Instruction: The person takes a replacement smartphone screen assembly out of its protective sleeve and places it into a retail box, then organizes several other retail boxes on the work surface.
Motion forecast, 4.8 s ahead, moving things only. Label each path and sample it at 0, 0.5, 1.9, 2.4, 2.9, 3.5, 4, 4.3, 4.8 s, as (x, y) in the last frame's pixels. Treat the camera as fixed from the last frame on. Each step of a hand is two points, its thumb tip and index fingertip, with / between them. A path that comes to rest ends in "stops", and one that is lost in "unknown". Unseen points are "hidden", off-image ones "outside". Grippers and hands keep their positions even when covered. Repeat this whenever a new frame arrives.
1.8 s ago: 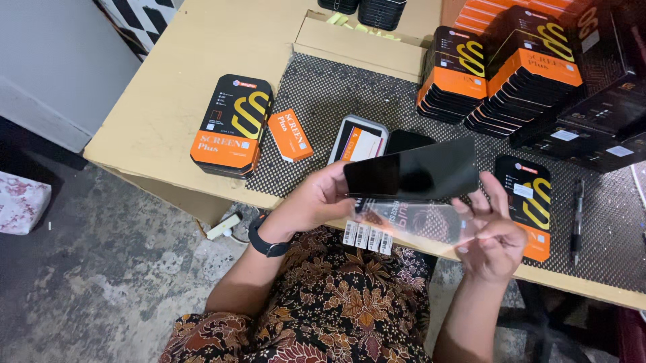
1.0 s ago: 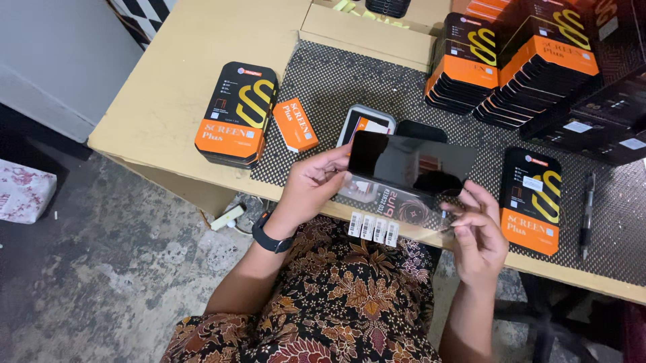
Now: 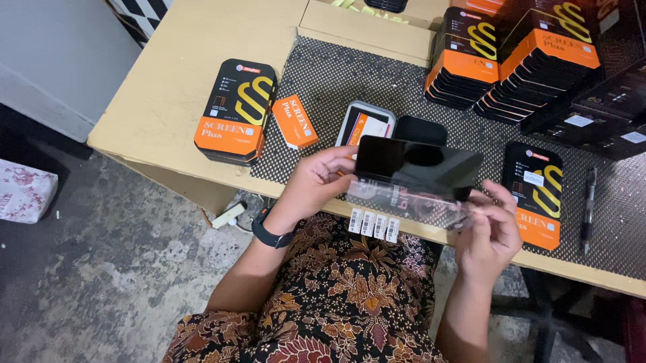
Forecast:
phone screen assembly with protective films: (417, 168) (412, 186) (411, 205) (413, 205) (414, 204) (410, 203) (412, 207) (414, 210) (418, 209)
left hand: (354, 185)/(361, 152) (355, 201)/(365, 160) (364, 186)/(372, 189) (362, 186)/(370, 189) (361, 187)/(369, 189) stops
right hand: (480, 214)/(479, 217) (483, 209)/(493, 200) (483, 205)/(486, 205) (485, 208)/(486, 209) (488, 214)/(490, 214) (485, 207)/(485, 207) (485, 215)/(486, 217) (491, 201)/(491, 199) (493, 222)/(494, 230)

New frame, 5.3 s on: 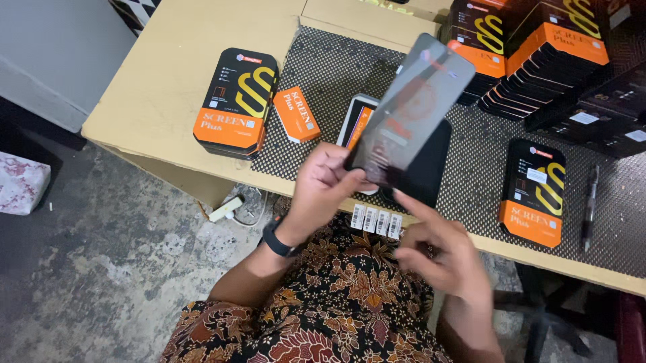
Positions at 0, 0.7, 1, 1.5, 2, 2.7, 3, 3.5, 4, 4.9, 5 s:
phone screen assembly with protective films: (409, 113) (432, 129) (438, 123) (433, 128) (428, 138) (405, 162) (430, 150) (450, 134) (399, 118) (398, 126) (397, 125)
left hand: (364, 180)/(355, 168) (380, 197)/(373, 186) (392, 189)/(383, 171) (392, 185)/(385, 170) (394, 202)/(383, 184) (390, 110)/(406, 93) (375, 133)/(381, 88) (430, 203)/(421, 135) (388, 154)/(406, 131) (384, 202)/(415, 143) (380, 201)/(414, 143)
right hand: (393, 257)/(399, 201) (467, 177)/(447, 154) (406, 188)/(411, 165) (411, 173)/(412, 161) (434, 178)/(420, 173) (414, 196)/(411, 204) (432, 190)/(429, 201) (423, 189)/(416, 199) (399, 196)/(430, 160) (396, 217)/(403, 216) (401, 214)/(407, 211)

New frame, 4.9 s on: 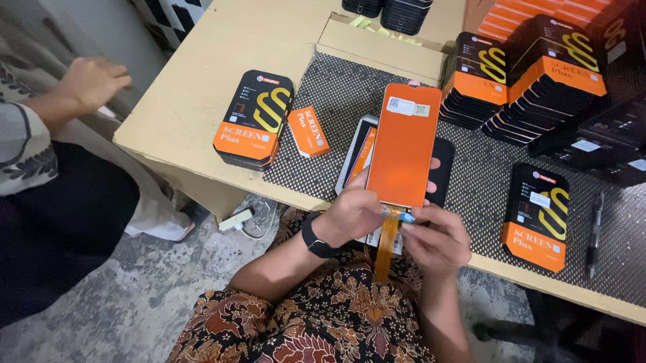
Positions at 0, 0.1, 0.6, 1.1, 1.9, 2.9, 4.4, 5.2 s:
phone screen assembly with protective films: (404, 146) (403, 145) (417, 147) (431, 153) (411, 159) (403, 160) (383, 143) (380, 144)
left hand: (388, 216)/(419, 162) (385, 215)/(418, 162) (402, 218)/(427, 171) (412, 213)/(435, 177) (407, 209)/(425, 176) (401, 204)/(417, 169) (378, 217)/(400, 159) (357, 166)/(399, 161)
right hand: (401, 232)/(407, 231) (405, 229)/(411, 227) (418, 224)/(421, 217) (428, 220)/(428, 215) (437, 238)/(436, 236) (402, 224)/(407, 219) (408, 222)/(402, 219) (403, 215)/(393, 215)

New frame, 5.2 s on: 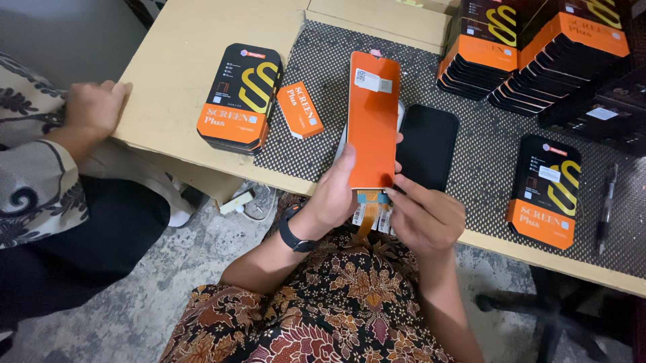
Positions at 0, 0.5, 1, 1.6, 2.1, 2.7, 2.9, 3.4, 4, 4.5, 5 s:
phone screen assembly with protective films: (372, 122) (373, 124) (374, 126) (390, 138) (411, 166) (346, 160) (337, 154) (356, 166) (350, 158) (351, 167) (345, 160)
small white barcode sticker: (397, 223) (397, 223) (397, 223) (397, 223) (397, 223) (397, 223) (397, 223) (375, 184) (369, 167) (362, 174) hidden
left hand: (348, 148)/(394, 141) (355, 152)/(395, 149) (345, 140)/(394, 144) (357, 160)/(409, 160) (373, 204)/(409, 157) (348, 161)/(375, 144) (338, 157)/(363, 137) (373, 151)/(387, 156) (361, 148)/(374, 152) (353, 163)/(382, 158) (356, 182)/(378, 141)
right hand: (400, 198)/(389, 199) (401, 196)/(388, 195) (392, 199)/(384, 192) (422, 170)/(409, 172) (485, 111)/(465, 106) (438, 262)/(419, 233) (420, 275)/(404, 245) (371, 206)/(381, 199) (359, 174)/(379, 172) (384, 174)/(423, 137) (417, 268)/(403, 211)

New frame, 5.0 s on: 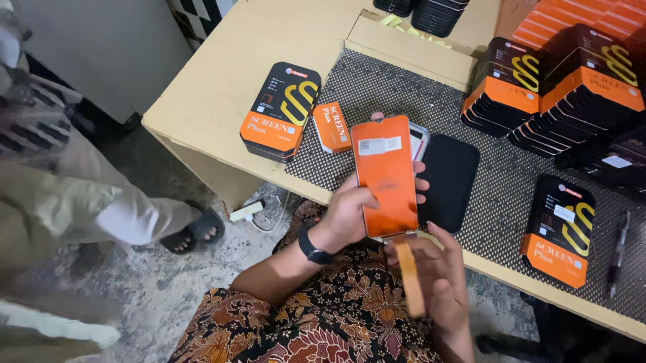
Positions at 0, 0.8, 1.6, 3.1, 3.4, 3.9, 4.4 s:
phone screen assembly with protective films: (386, 176) (478, 187) (453, 175) (454, 149) (454, 149) hidden hidden
black retail box with yellow logo: (439, 179) (439, 179) (439, 179) (424, 170) (451, 186) (449, 181) (460, 188)
orange and white insert card packet: (395, 159) (395, 159) (395, 159) (446, 185) (449, 188) hidden hidden
left hand: (388, 199)/(412, 164) (462, 204)/(462, 131) (448, 161)/(456, 133) (418, 216)/(418, 190) (420, 238)/(433, 190) (428, 226)/(436, 211) (429, 237)/(446, 199)
right hand: (441, 286)/(429, 232) (458, 225)/(465, 192) (439, 226)/(455, 190) (428, 234)/(444, 203) (432, 234)/(478, 189) (457, 231)/(456, 210) (469, 213)/(521, 189)

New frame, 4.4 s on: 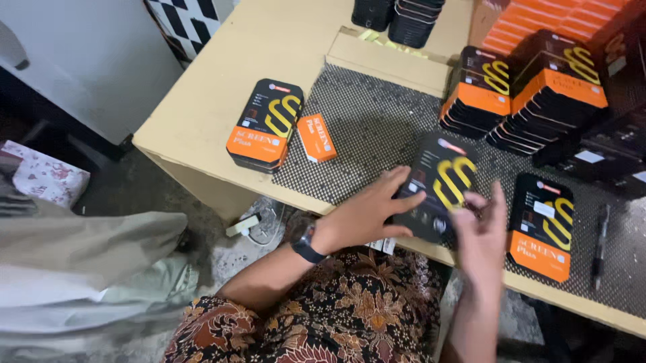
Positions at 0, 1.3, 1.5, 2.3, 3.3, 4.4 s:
black retail box with yellow logo: (438, 189) (496, 218) (493, 220) (495, 243) (494, 211) (547, 215)
orange Screen Plus box sleeve: (316, 137) (387, 211) (387, 220) (395, 226) (452, 240) (535, 238)
left hand: (414, 238)/(428, 200) (399, 257)/(406, 176) (395, 268)/(408, 185) (411, 264)/(419, 191) (437, 238)/(447, 207) (294, 157)/(266, 140)
right hand: (453, 213)/(501, 187) (506, 235)/(536, 204) (506, 237)/(528, 201) (487, 254)/(524, 237) (502, 243)/(507, 211) (507, 231)/(578, 221)

